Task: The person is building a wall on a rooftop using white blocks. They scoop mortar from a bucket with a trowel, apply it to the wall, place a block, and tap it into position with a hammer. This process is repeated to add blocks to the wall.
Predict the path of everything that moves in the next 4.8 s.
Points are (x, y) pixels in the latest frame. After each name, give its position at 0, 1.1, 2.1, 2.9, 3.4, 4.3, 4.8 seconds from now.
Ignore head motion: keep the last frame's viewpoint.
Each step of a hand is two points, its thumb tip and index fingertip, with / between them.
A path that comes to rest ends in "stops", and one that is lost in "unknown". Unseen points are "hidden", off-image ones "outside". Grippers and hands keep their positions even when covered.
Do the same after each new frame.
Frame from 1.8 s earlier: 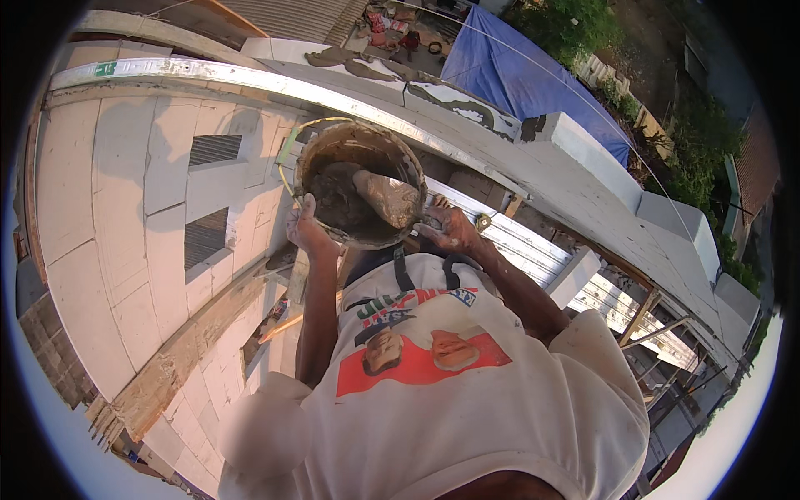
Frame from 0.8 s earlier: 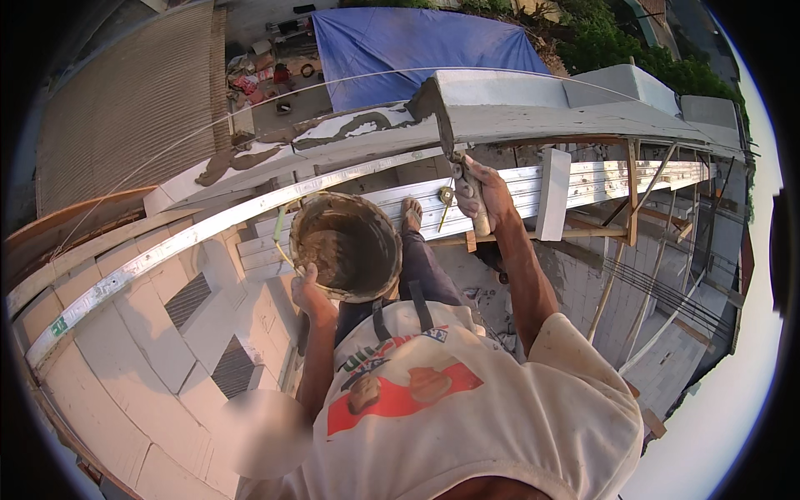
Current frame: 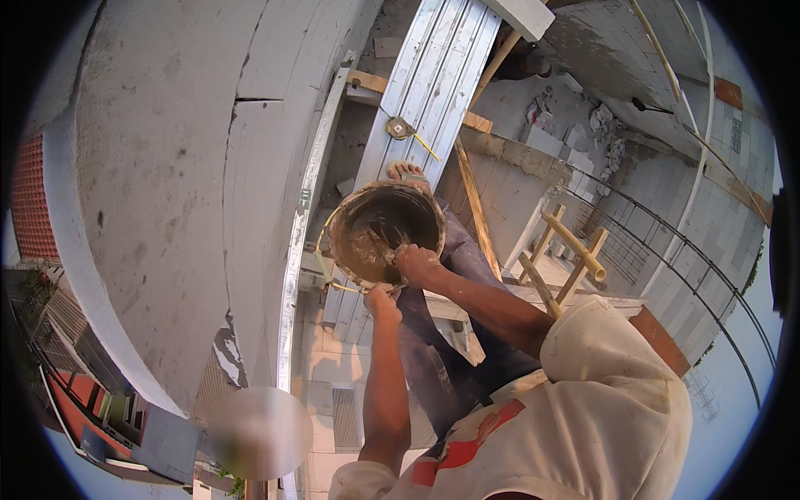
trowel with wooden handle: (392, 250) (404, 234) stops
white concrete block: (522, 15) (522, 15) outside outside outside (500, 163) (366, 298)
left hand: (386, 283)/(383, 280) (387, 329)/(358, 311) (451, 251)/(449, 271) (445, 60)/(448, 73) (443, 231)/(440, 249) (428, 305)/(409, 308) (387, 342)/(379, 335)
right hand: (408, 272)/(407, 256) (452, 274)/(463, 236) (493, 3)/outside outside (494, 17)/outside (567, 172)/(541, 127) (462, 414)/(342, 395)

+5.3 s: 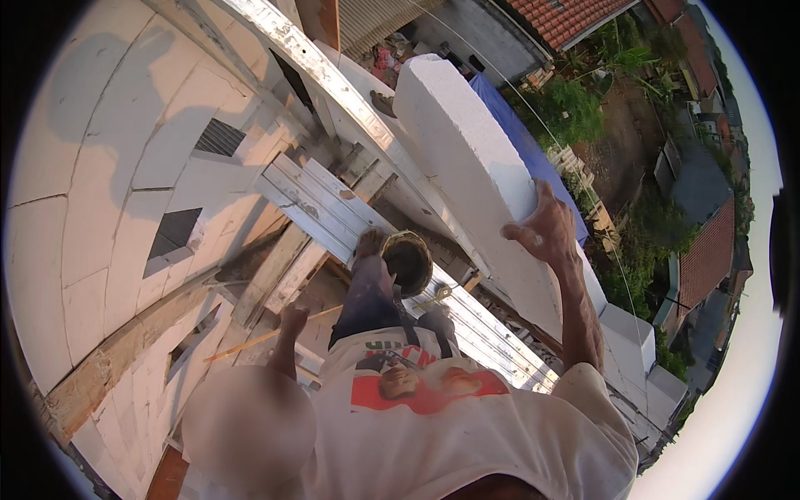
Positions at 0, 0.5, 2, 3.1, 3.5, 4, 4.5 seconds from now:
white concrete block: (481, 181) (447, 117) (453, 131) (620, 304) stops
claw hammer: hidden hidden hidden (681, 402) (679, 408) (659, 426) (548, 359)
left hand: (308, 308)/(303, 307) (299, 333)/(298, 331) (300, 296)/(301, 299) (427, 261)/(421, 257) (420, 263)/(414, 263) (439, 287)/(429, 273) (519, 361)/(522, 347)
right hand: (513, 230)/(536, 185) (482, 155)/(497, 114) (483, 177)/(492, 135) (556, 370)/(558, 366) (672, 416)/(678, 422) (663, 422)/(660, 423) (550, 368)/(542, 366)

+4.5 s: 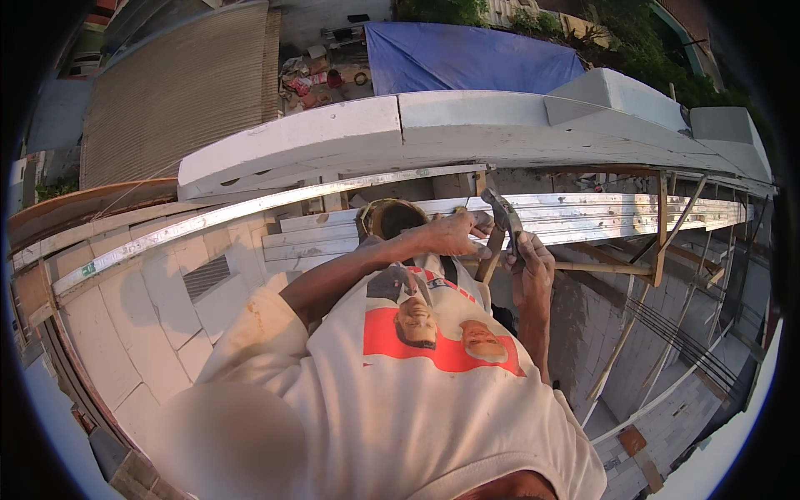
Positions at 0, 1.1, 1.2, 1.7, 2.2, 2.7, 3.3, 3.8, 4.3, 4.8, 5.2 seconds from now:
white concrete block: (290, 147) (292, 139) (292, 138) (288, 142) (273, 144) (266, 143) (250, 149) (252, 148) (256, 148) (253, 151) (263, 152)
claw hammer: (509, 227) (418, 172) (423, 171) (429, 172) (387, 174) (308, 60) (279, 99) (274, 102) (267, 103) (213, 117) (232, 135)
left hand: (486, 252)/(489, 231) (318, 151)/(305, 106) (319, 153)/(305, 108) (321, 153)/(308, 109) (331, 150)/(313, 108) (336, 146)/(314, 112) (320, 131)/(311, 106) (318, 123)/(316, 111) (323, 124)/(324, 117) (325, 149)/(319, 127) (327, 131)/(320, 110)
right hand: (524, 235)/(515, 239) (424, 189)/(428, 166) (429, 184)/(433, 162) (432, 184)/(438, 163) (386, 190)/(396, 190) (298, 69)/(304, 55) (273, 106)/(273, 101) (262, 115)/(262, 111) (256, 119)/(255, 114) (219, 133)/(205, 128) (240, 137)/(226, 136)

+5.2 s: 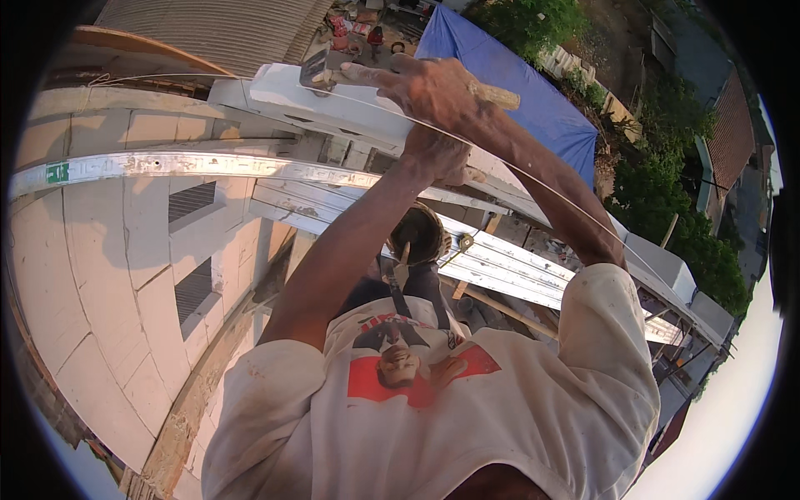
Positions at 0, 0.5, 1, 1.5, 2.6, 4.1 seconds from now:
white concrete block: (388, 119) (413, 128) (410, 132) (395, 127) (407, 131) (374, 99)
claw hammer: (375, 77) (593, 199) (589, 218) (556, 220) (516, 255) (725, 340)
left hand: (472, 149)/(474, 121) (487, 176)/(500, 132) (483, 179)/(498, 135) (480, 180)/(498, 130) (425, 151)/(448, 109) (365, 264)/(358, 254)
right hand: (399, 95)/(379, 78) (582, 218)/(603, 192) (579, 238)/(593, 214) (556, 239)/(556, 219) (505, 281)/(522, 259) (729, 342)/(732, 330)

